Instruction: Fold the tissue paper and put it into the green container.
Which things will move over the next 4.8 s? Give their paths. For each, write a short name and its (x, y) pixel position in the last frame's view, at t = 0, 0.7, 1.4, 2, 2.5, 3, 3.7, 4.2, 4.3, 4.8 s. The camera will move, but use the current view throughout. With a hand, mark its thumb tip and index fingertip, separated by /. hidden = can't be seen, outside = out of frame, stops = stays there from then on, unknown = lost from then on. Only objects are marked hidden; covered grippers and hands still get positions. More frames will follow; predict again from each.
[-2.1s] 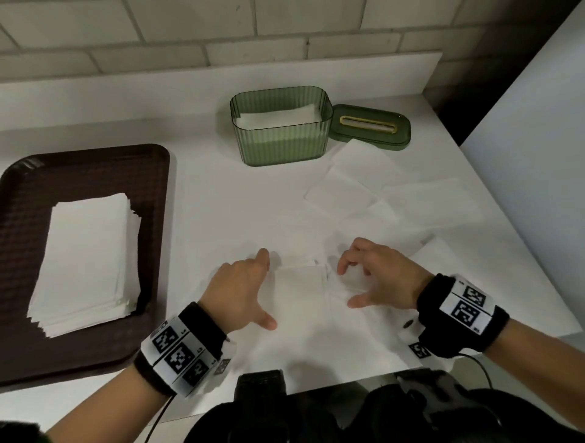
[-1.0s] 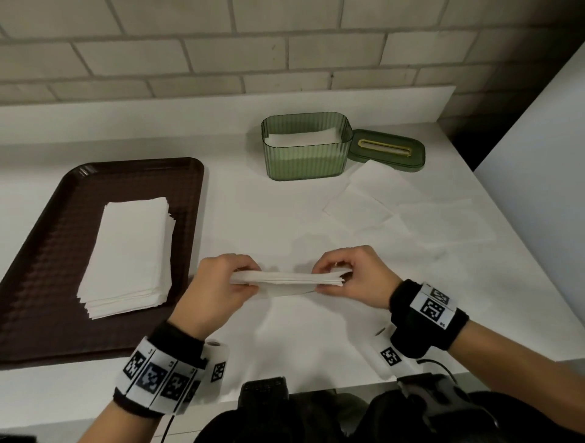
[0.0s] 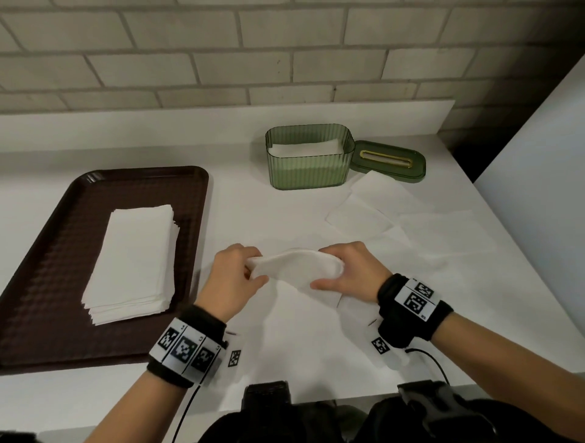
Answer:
folded white tissue stack: (295, 266) (305, 119) (308, 149) stops
white tissue sheets: (445, 233) (445, 233) (445, 233) (445, 233) (432, 225) (426, 183) (284, 257) (278, 256) (283, 253) (290, 243)
left hand: (267, 277)/(262, 272) (270, 120)/(255, 107) (299, 143)/(278, 171) (355, 215)/(337, 192) (368, 222)/(346, 201) (337, 209)/(329, 196) (262, 251)/(273, 241) (264, 244)/(267, 230) (258, 238)/(261, 228) (254, 248)/(244, 230)
right hand: (311, 284)/(315, 272) (340, 113)/(349, 102) (312, 146)/(338, 176) (424, 214)/(409, 201) (437, 246)/(429, 213) (424, 183)/(420, 172) (283, 254)/(269, 217) (279, 261)/(281, 241) (292, 260)/(296, 242) (318, 246)/(318, 234)

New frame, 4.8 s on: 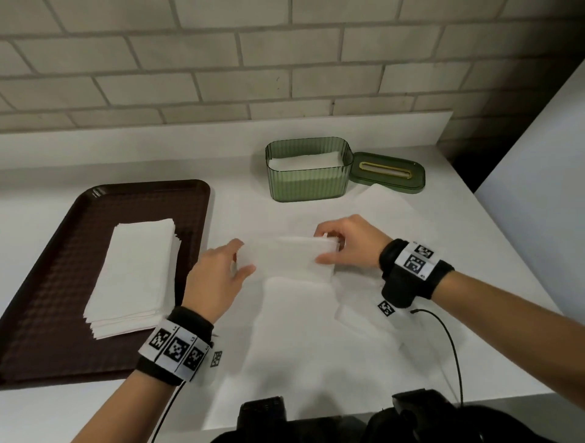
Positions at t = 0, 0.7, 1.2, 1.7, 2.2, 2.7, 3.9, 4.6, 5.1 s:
white tissue sheets: (288, 257) (306, 133) (307, 160) stops
white tissue sheets: (384, 206) (384, 206) (384, 206) (384, 206) (384, 206) (383, 202) (274, 230) (296, 291) (290, 287)
left hand: (253, 262)/(243, 244) (269, 143)/(265, 143) (272, 154)/(279, 156) (297, 161)/(288, 170) (341, 265)/(316, 237) (326, 258)/(322, 243) (269, 236)/(273, 222) (274, 294)/(277, 280) (262, 293)/(255, 286)
right hand: (317, 260)/(317, 247) (343, 135)/(348, 132) (336, 155)/(337, 156) (366, 131)/(369, 155) (393, 225)/(420, 205) (395, 220)/(403, 201) (300, 265)/(307, 249) (326, 296)/(315, 282) (319, 294)/(327, 283)

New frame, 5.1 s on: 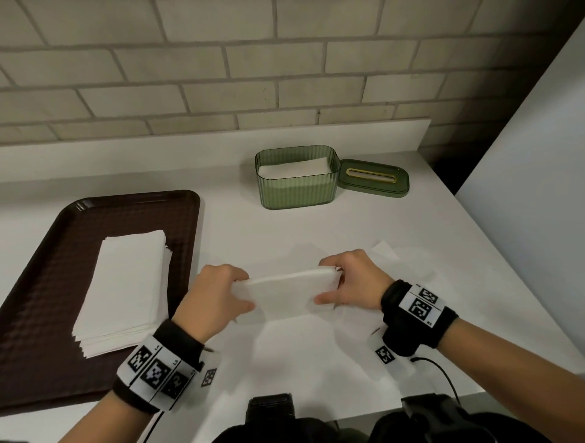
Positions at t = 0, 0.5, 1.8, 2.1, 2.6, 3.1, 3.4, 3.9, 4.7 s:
white tissue sheets: (286, 293) (294, 192) (297, 168) stops
white tissue bundle: (393, 256) (393, 256) (393, 256) (393, 256) (393, 256) (422, 277) (375, 259) (322, 244) (310, 254)
left hand: (257, 301)/(251, 294) (257, 193)/(249, 188) (307, 184)/(306, 184) (371, 266)/(374, 242) (380, 296)/(403, 269) (385, 264)/(383, 260) (365, 242)/(357, 254) (308, 240)/(311, 228) (282, 259)/(273, 266)
right hand: (315, 299)/(322, 288) (326, 199)/(330, 189) (337, 154)/(347, 170) (403, 258)/(401, 248) (433, 335)/(413, 295) (432, 284)/(442, 281) (381, 267)/(390, 258) (325, 251)/(337, 219) (327, 256)/(323, 236)

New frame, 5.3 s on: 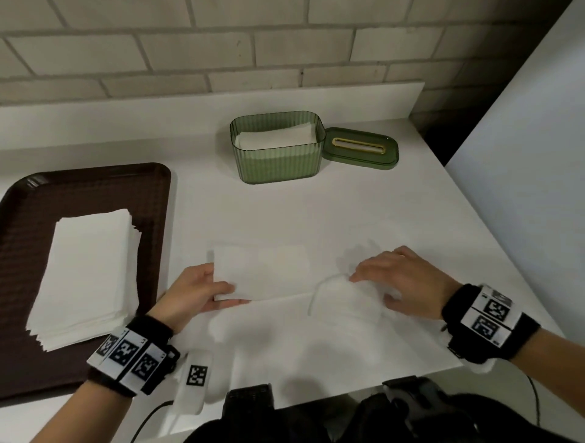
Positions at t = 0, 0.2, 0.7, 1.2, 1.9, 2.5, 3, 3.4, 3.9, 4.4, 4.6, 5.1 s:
white tissue bundle: (262, 271) (266, 273) (280, 285) (263, 275) (287, 277) (282, 298) (277, 308) (275, 317) (284, 311) (292, 278) stops
white tissue sheet: hidden hidden hidden hidden (385, 268) (385, 268) (393, 273) (316, 291) (285, 312) hidden hidden hidden
left hand: (236, 288)/(243, 274) (239, 284)/(239, 260) (241, 278)/(257, 259) (238, 272)/(241, 253) (273, 305)/(262, 277) (256, 307)/(261, 280) (255, 325)/(260, 282) (253, 330)/(263, 275) (259, 321)/(265, 279) (258, 293)/(253, 295) (257, 292)/(256, 283) (258, 292)/(258, 289)
right hand: (383, 296)/(350, 277) (364, 278)/(362, 276) (291, 271)/(287, 265) (293, 288)/(294, 260) (302, 307)/(308, 264) (364, 311)/(358, 270) (396, 286)/(410, 275) (336, 285)/(318, 256) (303, 308)/(283, 269) (320, 278)/(327, 269) (321, 287)/(325, 270) (322, 296)/(321, 283)

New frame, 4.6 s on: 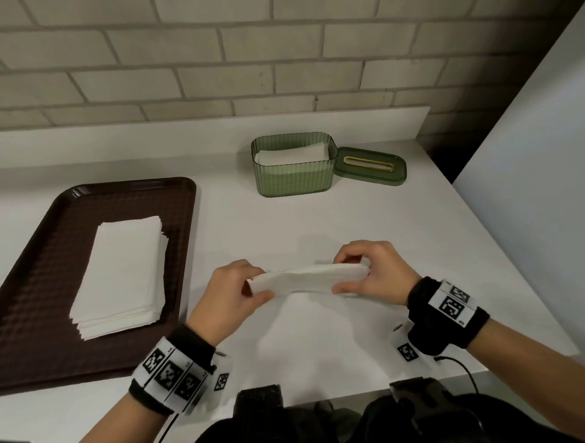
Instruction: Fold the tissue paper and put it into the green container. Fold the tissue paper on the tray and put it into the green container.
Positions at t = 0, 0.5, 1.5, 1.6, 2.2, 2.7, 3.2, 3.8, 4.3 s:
white tissue bundle: (308, 279) (307, 278) (295, 144) (295, 145) (296, 148) (282, 152) stops
white tissue paper: (120, 272) (120, 272) (120, 272) (120, 272) (120, 272) (120, 272) (120, 272) (128, 271) (197, 220)
left hand: (274, 292)/(273, 283) (274, 293)/(274, 290) (269, 153)/(266, 144) (268, 148)/(264, 140) (290, 150)/(280, 165) (217, 172)/(213, 177) (163, 266)/(128, 268) (103, 271)/(95, 273) (150, 205)/(151, 200)
right hand: (333, 289)/(337, 273) (334, 299)/(333, 286) (322, 153)/(324, 143) (321, 149)/(324, 147) (300, 148)/(307, 159) (280, 143)/(289, 153) (172, 250)/(139, 241) (119, 246)/(113, 238) (225, 190)/(219, 184)

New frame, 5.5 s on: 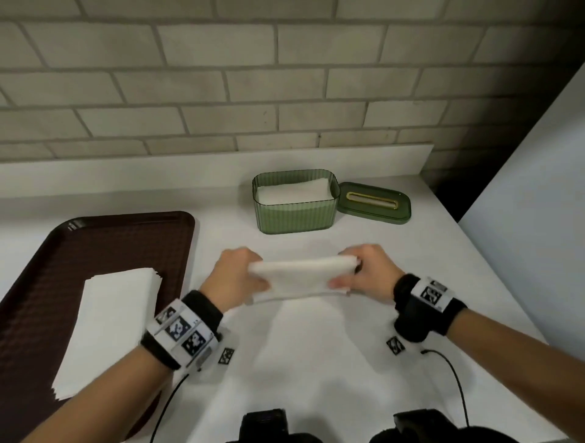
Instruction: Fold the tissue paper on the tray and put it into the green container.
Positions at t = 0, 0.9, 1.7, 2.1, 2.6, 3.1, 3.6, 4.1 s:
green ribbed container: (295, 202) (295, 202) (288, 258) stops
white tissue paper: (302, 278) (294, 196) (288, 241) (285, 243) (282, 244) (289, 244) stops
white tissue paper: (105, 324) (105, 324) (105, 324) (105, 324) (105, 324) (105, 324) (98, 331) (72, 339)
left hand: (267, 285)/(260, 285) (265, 194)/(253, 176) (259, 239)/(251, 246) (257, 252)/(241, 268) (265, 263)/(238, 278) (115, 338)/(110, 311) (120, 379)/(113, 340) (76, 329)/(68, 337)
right hand: (329, 286)/(335, 275) (319, 190)/(328, 194) (318, 223)/(327, 220) (311, 246)/(324, 262) (290, 255)/(313, 276) (177, 300)/(184, 299) (122, 360)/(118, 340) (102, 341)/(107, 320)

